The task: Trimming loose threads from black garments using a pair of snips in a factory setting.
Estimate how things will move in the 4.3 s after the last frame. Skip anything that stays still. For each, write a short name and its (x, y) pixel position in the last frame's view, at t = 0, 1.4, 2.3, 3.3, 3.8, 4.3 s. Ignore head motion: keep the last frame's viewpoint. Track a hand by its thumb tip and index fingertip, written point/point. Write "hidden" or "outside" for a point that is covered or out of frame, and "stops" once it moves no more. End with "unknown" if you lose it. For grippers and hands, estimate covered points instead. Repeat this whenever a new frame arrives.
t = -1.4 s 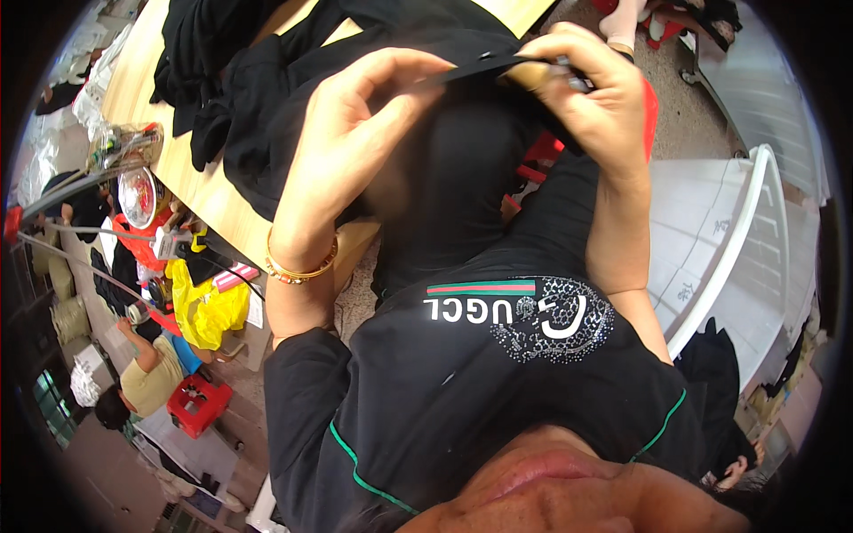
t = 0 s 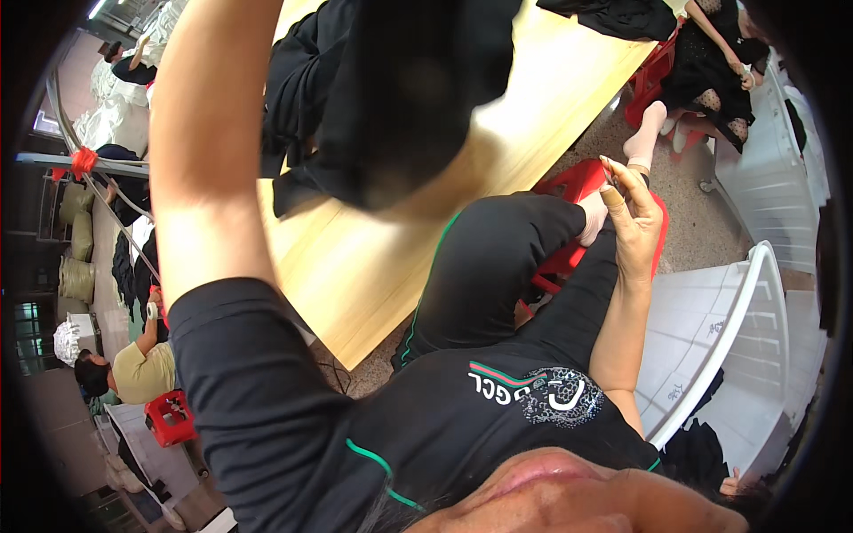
metal thread snips: (613, 180) (593, 227) (619, 271) (611, 246) (704, 183) hidden
black garment: (393, 100) (361, 8) outside stops
right hand: (603, 188)/(608, 162) (583, 227)/(584, 213) (631, 257)/(621, 244) (608, 249)/(603, 235) (701, 186)/(704, 179) (722, 202)/(725, 203)

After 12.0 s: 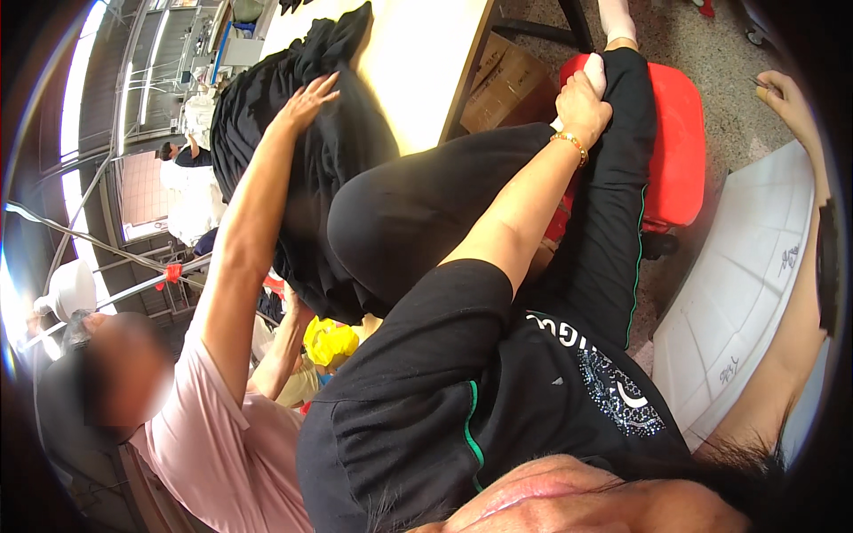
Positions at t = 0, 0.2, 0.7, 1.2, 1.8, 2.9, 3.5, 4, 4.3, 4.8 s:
metal thread snips: (765, 87) (767, 87) (768, 88) (768, 67) (652, 62) hidden (406, 227) (546, 96) (560, 52) (535, 98)
black garment: (313, 167) (313, 167) (313, 167) (313, 167) (313, 167) (330, 204) (343, 190) (375, 130) (357, 134) (362, 147)
left hand: (595, 103)/(584, 83) (596, 103)/(585, 82) (600, 105)/(589, 85) (605, 109)/(603, 89) (389, 53)/(391, 20) (153, 225)/(148, 208) (260, 168)/(248, 154) (340, 184)/(312, 145) (398, 133)/(386, 87) (376, 132)/(400, 122)
right hand: (762, 88)/(762, 74) (764, 90)/(764, 77) (763, 95)/(767, 85) (768, 77)/(767, 65) (644, 72)/(636, 56) (344, 78)/(363, 101) (401, 242)/(368, 198) (544, 47)/(535, 73) (561, 42)/(566, 94) (506, 103)/(516, 86)

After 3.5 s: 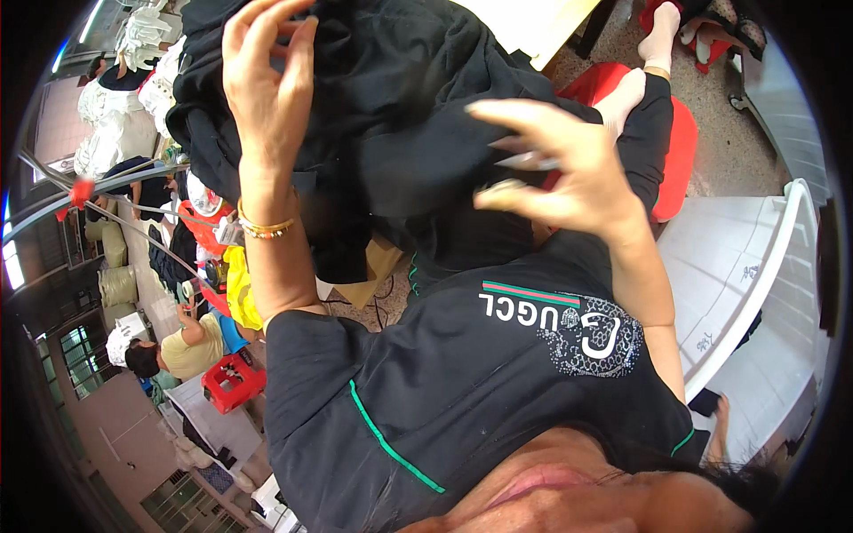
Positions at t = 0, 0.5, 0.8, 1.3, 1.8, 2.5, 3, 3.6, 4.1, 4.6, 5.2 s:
metal thread snips: (530, 161) (710, 120) (737, 109) (654, 99) (580, 82) (640, 67) (585, 63) (541, 60) (621, 28) (625, 204) (612, 96)
black garment: (386, 100) (442, 48) (429, 42) (410, 60) (399, 54) (410, 71) (364, 50) (368, 42) (428, 36) outside hidden
left hand: (314, 22)/outside (479, 79)/(496, 15) (550, 62)/(593, 22) (525, 48)/(537, 52) (533, 56)/(550, 57) (486, 59)/(503, 48) (461, 46)/(484, 40) (464, 49)/(486, 42) outside outside (321, 136)/(320, 94)
right hand: (502, 178)/(495, 111) (726, 97)/(713, 104) (739, 105)/(728, 130) (632, 90)/(633, 80) (567, 92)/(574, 54) (600, 67)/(602, 51) (555, 70)/(563, 32) (527, 75)/(521, 41) (628, 40)/(620, 20) (707, 155)/(634, 180) (582, 112)/(575, 86)

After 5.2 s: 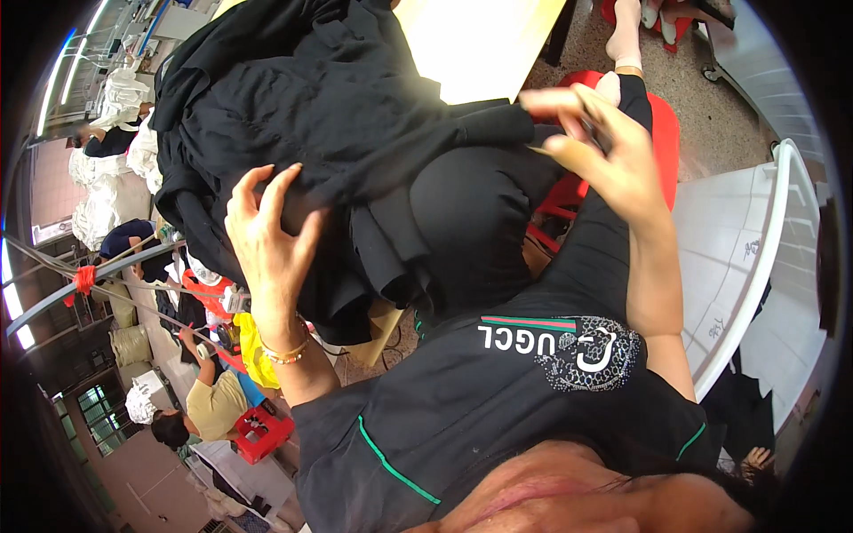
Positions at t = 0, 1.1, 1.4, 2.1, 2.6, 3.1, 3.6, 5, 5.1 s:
metal thread snips: (586, 129) (647, 94) (646, 92) (594, 80) (536, 84) (578, 82) (511, 76) (617, 119) (618, 122)
black garment: (333, 113) (378, 84) (378, 85) (357, 101) (347, 105) (339, 111) (315, 118) hidden hidden
left hand: (308, 207)/(299, 167) (518, 101)/(548, 57) (516, 107)/(542, 68) (482, 59)/(499, 63) (482, 58)/(504, 57) (462, 71)/(468, 67) (431, 53)/(447, 45) unknown
right hand: (558, 153)/(547, 125) (641, 76)/(633, 87) (639, 75)/(628, 93) (575, 82)/(577, 59) (523, 100)/(521, 64) (545, 83)/(547, 77) (493, 87)/(485, 48) (594, 119)/(597, 95) (597, 121)/(599, 97)

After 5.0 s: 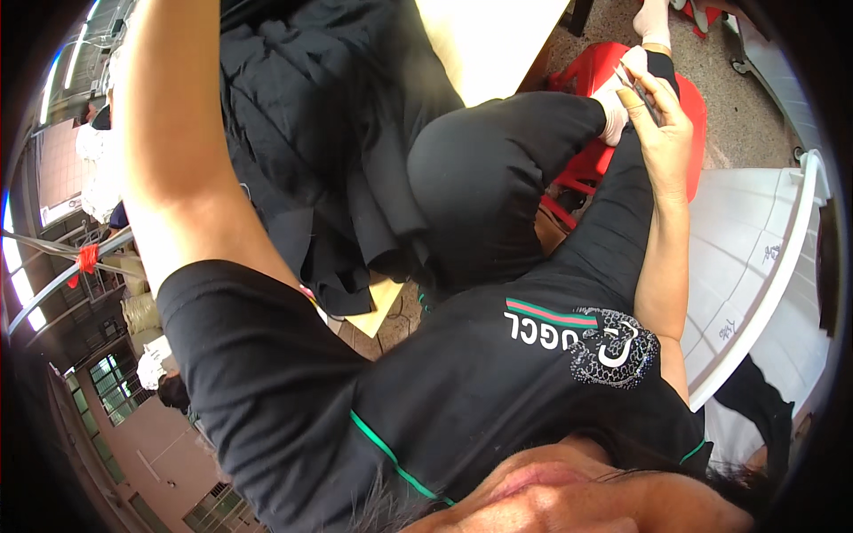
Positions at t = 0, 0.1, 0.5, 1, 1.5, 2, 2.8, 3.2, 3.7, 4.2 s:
metal thread snips: (642, 93) (643, 96) (534, 131) (391, 233) (422, 233) (474, 233) (484, 267) (698, 205) (539, 159) (514, 150)
black garment: (333, 153) (333, 153) (333, 153) (348, 163) (376, 149) (371, 175) (428, 161) (467, 179) (442, 170) (448, 180)
right hand: (616, 90)/(621, 65) (620, 93)/(623, 67) (500, 155)/(492, 99) (412, 208)/(394, 209) (550, 97)/(522, 64) (425, 238)/(377, 148) (467, 255)/(460, 214) (610, 188)/(601, 154) (519, 179)/(520, 124) (508, 168)/(505, 126)

